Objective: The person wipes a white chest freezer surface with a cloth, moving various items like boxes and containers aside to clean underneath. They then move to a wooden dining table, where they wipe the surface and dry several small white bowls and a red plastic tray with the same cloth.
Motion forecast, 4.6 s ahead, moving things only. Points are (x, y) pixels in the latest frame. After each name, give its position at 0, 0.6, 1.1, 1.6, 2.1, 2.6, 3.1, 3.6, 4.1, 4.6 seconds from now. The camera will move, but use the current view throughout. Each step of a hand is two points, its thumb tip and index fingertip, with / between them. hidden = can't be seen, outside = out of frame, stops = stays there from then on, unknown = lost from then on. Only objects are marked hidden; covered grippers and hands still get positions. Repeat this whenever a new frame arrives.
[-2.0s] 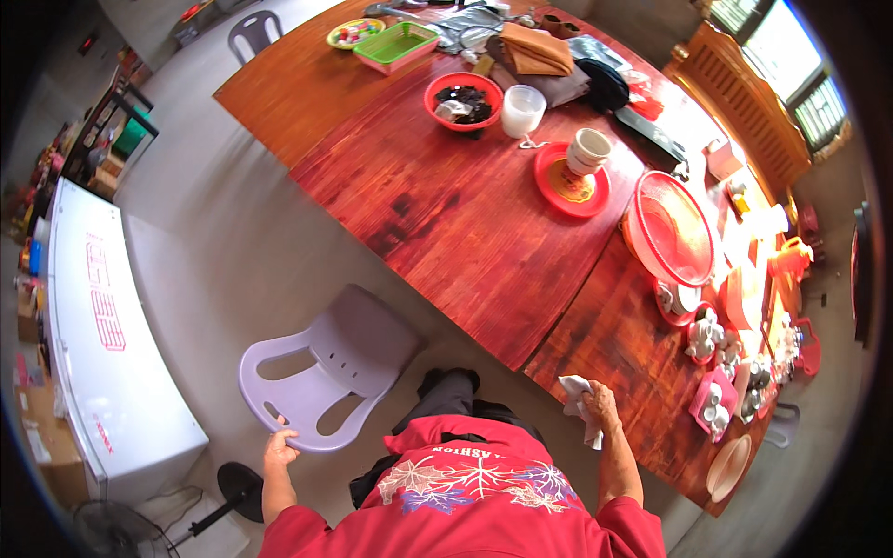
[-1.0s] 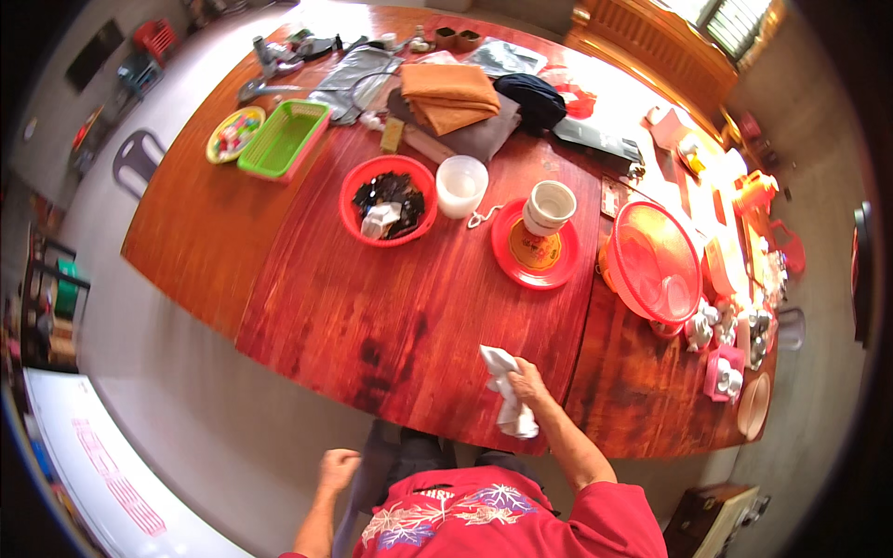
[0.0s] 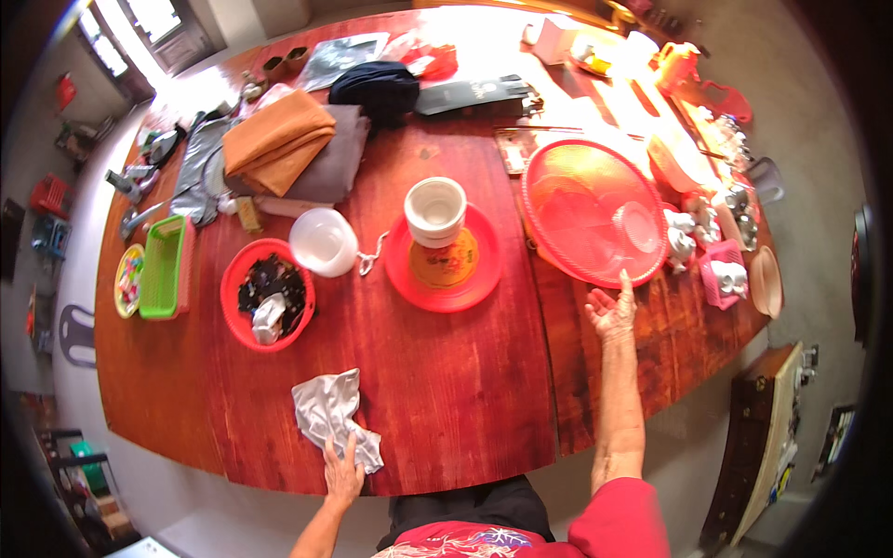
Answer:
white cloth: (332, 416) (340, 419) (254, 417) (227, 411) (225, 418) (231, 424) (237, 431) (242, 439) (265, 467) (265, 467)
large red plastic colander: (594, 212) (577, 314) (390, 401) (322, 414) stops
red tray with yellow center: (444, 258) (444, 258) (444, 258) (444, 258) (445, 259) (455, 303) (470, 384) (469, 436) (466, 444) (466, 444)
small white bowl with pink pattern: (435, 205) (435, 205) (435, 205) (435, 205) (435, 205) (446, 250) (477, 339) (477, 387) (470, 404) (477, 403)
stack of white bowls: (435, 220) (435, 220) (435, 220) (435, 220) (435, 220) (447, 263) (473, 348) (474, 395) (468, 415) (475, 410)
left hand: (360, 463)/(353, 436) (348, 433)/(335, 414) (245, 428)/(240, 417) (250, 427)/(235, 420) (258, 436)/(240, 429) (269, 445)/(250, 438) (276, 441)/(255, 434) (277, 439)/(256, 434) (267, 475)/(244, 478) (456, 440)/(431, 408)
right hand: (625, 271)/(613, 286) (622, 398)/(619, 384) (475, 435)/(471, 424) (401, 449)/(396, 438) (480, 279)/(496, 275) (497, 319)/(508, 311) (519, 397)/(527, 387) (507, 450)/(516, 441) (521, 437)/(537, 409) (503, 397)/(494, 376)

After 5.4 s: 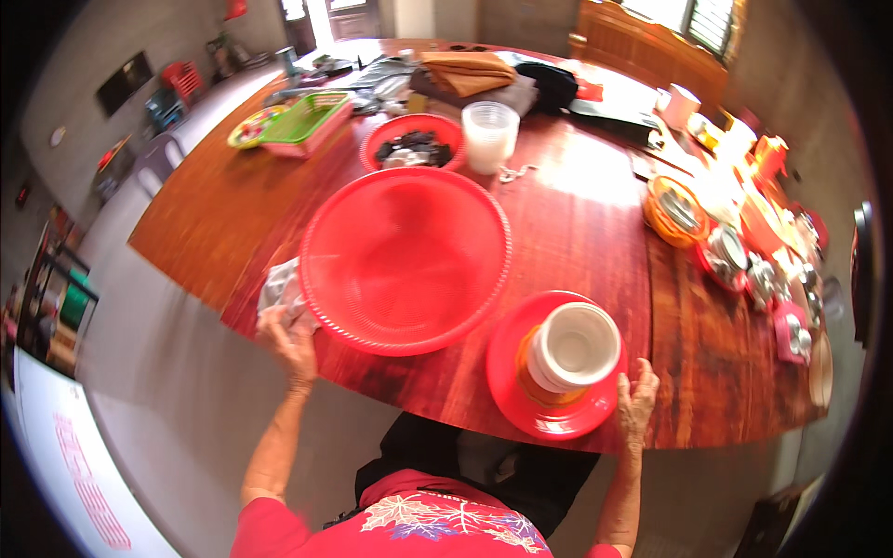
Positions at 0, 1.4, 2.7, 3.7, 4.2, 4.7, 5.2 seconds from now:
white drying cloth: (400, 159) (410, 135) (625, 352) (626, 381) (637, 413) (676, 394) (665, 353)
red tray with yellow center: (554, 367) (554, 367) (554, 367) (545, 361) (627, 343) (691, 329) (697, 332)
small white bowl with pink pattern: (579, 342) (579, 342) (578, 335) (564, 343) (566, 336) stops
left hand: (304, 318)/(282, 309) (397, 122)/(395, 127) (554, 343)/(550, 307) (539, 357)/(543, 318) (536, 348)/(541, 305) (541, 352)/(542, 311) (539, 339)/(527, 307)
right hand: (622, 377)/(643, 358) (604, 396)/(628, 375) (605, 367)/(621, 349) (616, 373)/(632, 381) (658, 384)/(659, 386) (698, 371)/(695, 377) (671, 342)/(673, 338)

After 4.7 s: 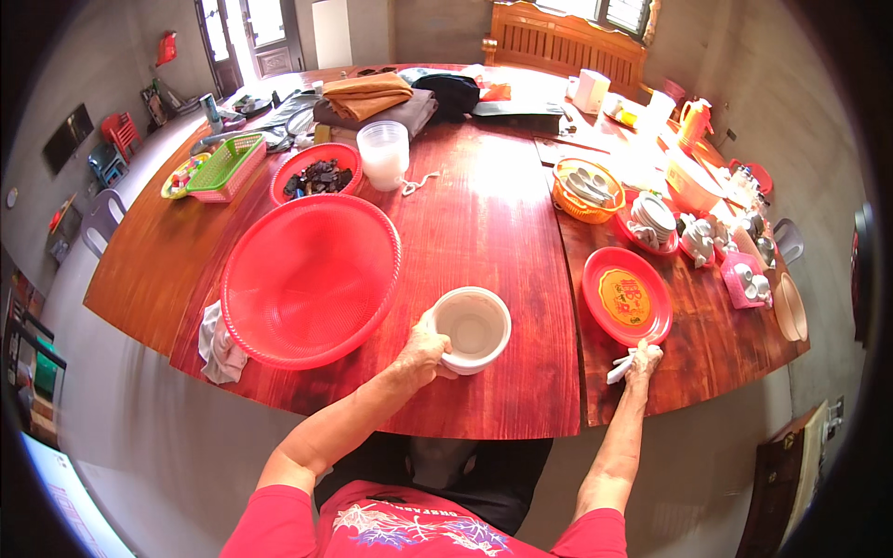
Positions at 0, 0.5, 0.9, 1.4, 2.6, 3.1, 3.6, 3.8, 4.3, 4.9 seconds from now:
white drying cloth: (624, 364) (587, 326) (510, 310) (536, 306) (438, 363) (416, 356) (419, 382) (421, 378) (419, 360) (418, 365)
small white bowl with pink pattern: (470, 324) (466, 326) (477, 325) (496, 307) (439, 372) (427, 373) (434, 381) (433, 390) (419, 398) (422, 390)
left hand: (451, 348)/(449, 309) (446, 336)/(434, 308) (459, 340)/(440, 300) (450, 333)/(430, 291) (403, 373)/(422, 337) (381, 367)/(416, 345) (388, 375)/(426, 358) (391, 382)/(424, 364) (381, 377)/(421, 359) (383, 392)/(407, 357)
right hand: (642, 336)/(641, 343) (591, 313)/(595, 309) (505, 304)/(507, 299) (528, 294)/(531, 284) (442, 416)/(433, 396) (414, 393)/(411, 370) (399, 398)/(401, 372) (402, 429)/(395, 406) (414, 399)/(409, 373) (404, 410)/(399, 383)

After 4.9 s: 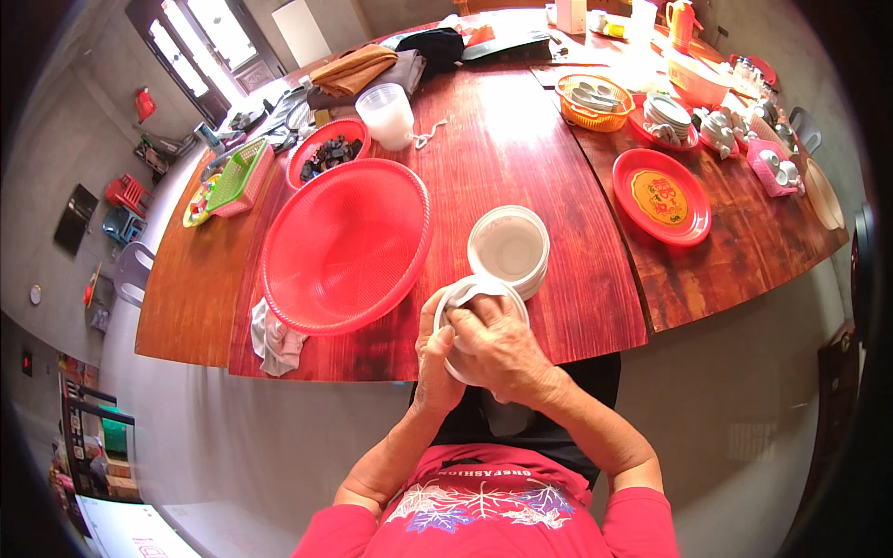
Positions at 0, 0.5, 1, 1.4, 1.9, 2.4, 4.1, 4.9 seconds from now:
white drying cloth: (467, 294) (538, 339) (528, 303) (504, 295) (505, 274) (449, 309) (515, 303) (516, 301)
small white bowl with pink pattern: (480, 328) (444, 305) (476, 326) (472, 312) (472, 314) (472, 293) (479, 318) (485, 340)
left hand: (437, 327)/(455, 289) (392, 306)/(435, 272) (434, 310)/(485, 291) (484, 329)/(487, 311) (474, 350)/(470, 325) (454, 342)/(458, 312) (478, 345)/(479, 325) (478, 384)/(487, 343)
right hand: (463, 345)/(452, 317) (515, 369)/(515, 347) (516, 277)/(520, 255) (502, 281)/(502, 251) (498, 266)/(486, 245) (447, 360)/(436, 317) (505, 289)/(501, 270) (502, 310)/(492, 293)

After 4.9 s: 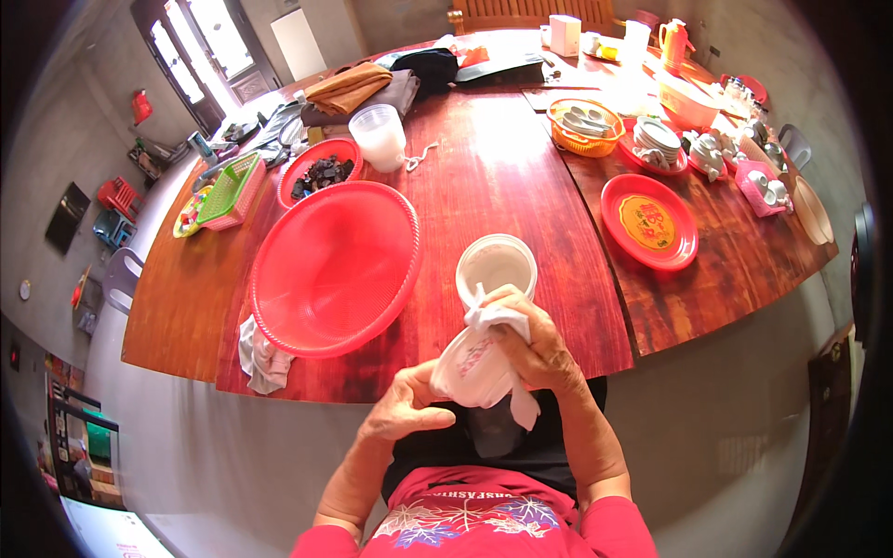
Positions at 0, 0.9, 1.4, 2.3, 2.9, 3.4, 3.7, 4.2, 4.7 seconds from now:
white drying cloth: (502, 329) (465, 329) (480, 323) (467, 327) (432, 366) (482, 346) (485, 345) (452, 357) (433, 403)
small white bowl with pink pattern: (472, 367) (451, 367) (462, 367) (458, 374) (431, 385) (421, 354) (438, 357) (436, 352) (439, 345)
left hand: (464, 409)/(473, 369) (478, 396)/(476, 370) (478, 409)/(478, 389) (470, 416)/(477, 390) (455, 413)/(450, 378) (393, 387)/(409, 335) (414, 377)/(424, 330) (436, 389)/(434, 344) (411, 362)/(425, 338)
right hand: (488, 338)/(479, 321) (463, 368)/(462, 332) (474, 331)/(467, 304) (463, 331)/(458, 311) (441, 386)/(432, 349) (478, 348)/(472, 326) (485, 352)/(474, 327) (462, 388)/(456, 358) (446, 414)/(440, 398)

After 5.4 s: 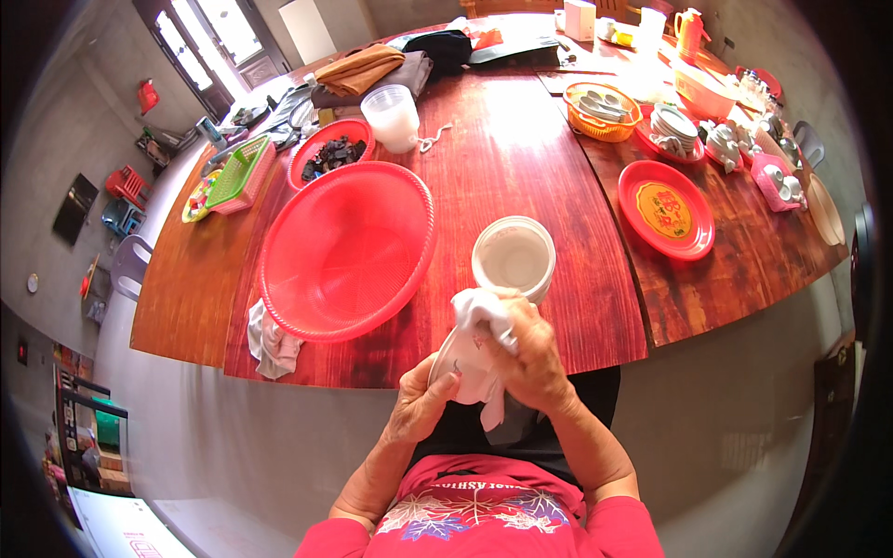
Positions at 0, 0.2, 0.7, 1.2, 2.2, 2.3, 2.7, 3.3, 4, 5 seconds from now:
white drying cloth: (484, 321) (510, 316) (432, 362) (411, 337) (524, 301) (461, 304) (489, 353) (543, 332) (496, 405) (434, 347)
small white bowl with pink pattern: (467, 363) (465, 353) (445, 317) (447, 320) (460, 346) (452, 346) (457, 358) (484, 323) (449, 351) (452, 369)
left hand: (449, 374)/(463, 346) (422, 367)/(445, 334) (394, 330)/(439, 306) (411, 344)/(436, 316) (433, 357)/(444, 323) (425, 351)/(439, 318) (423, 359)/(445, 326) (419, 341)/(422, 306) (395, 331)/(438, 310) (398, 346)/(447, 327)
right hand: (479, 340)/(476, 314) (503, 312)/(492, 293) (446, 383)/(437, 358) (431, 366)/(423, 332) (513, 274)/(505, 269) (476, 312)/(475, 288) (481, 340)/(473, 318) (531, 318)/(535, 301) (494, 391)/(487, 366) (440, 370)/(435, 355)

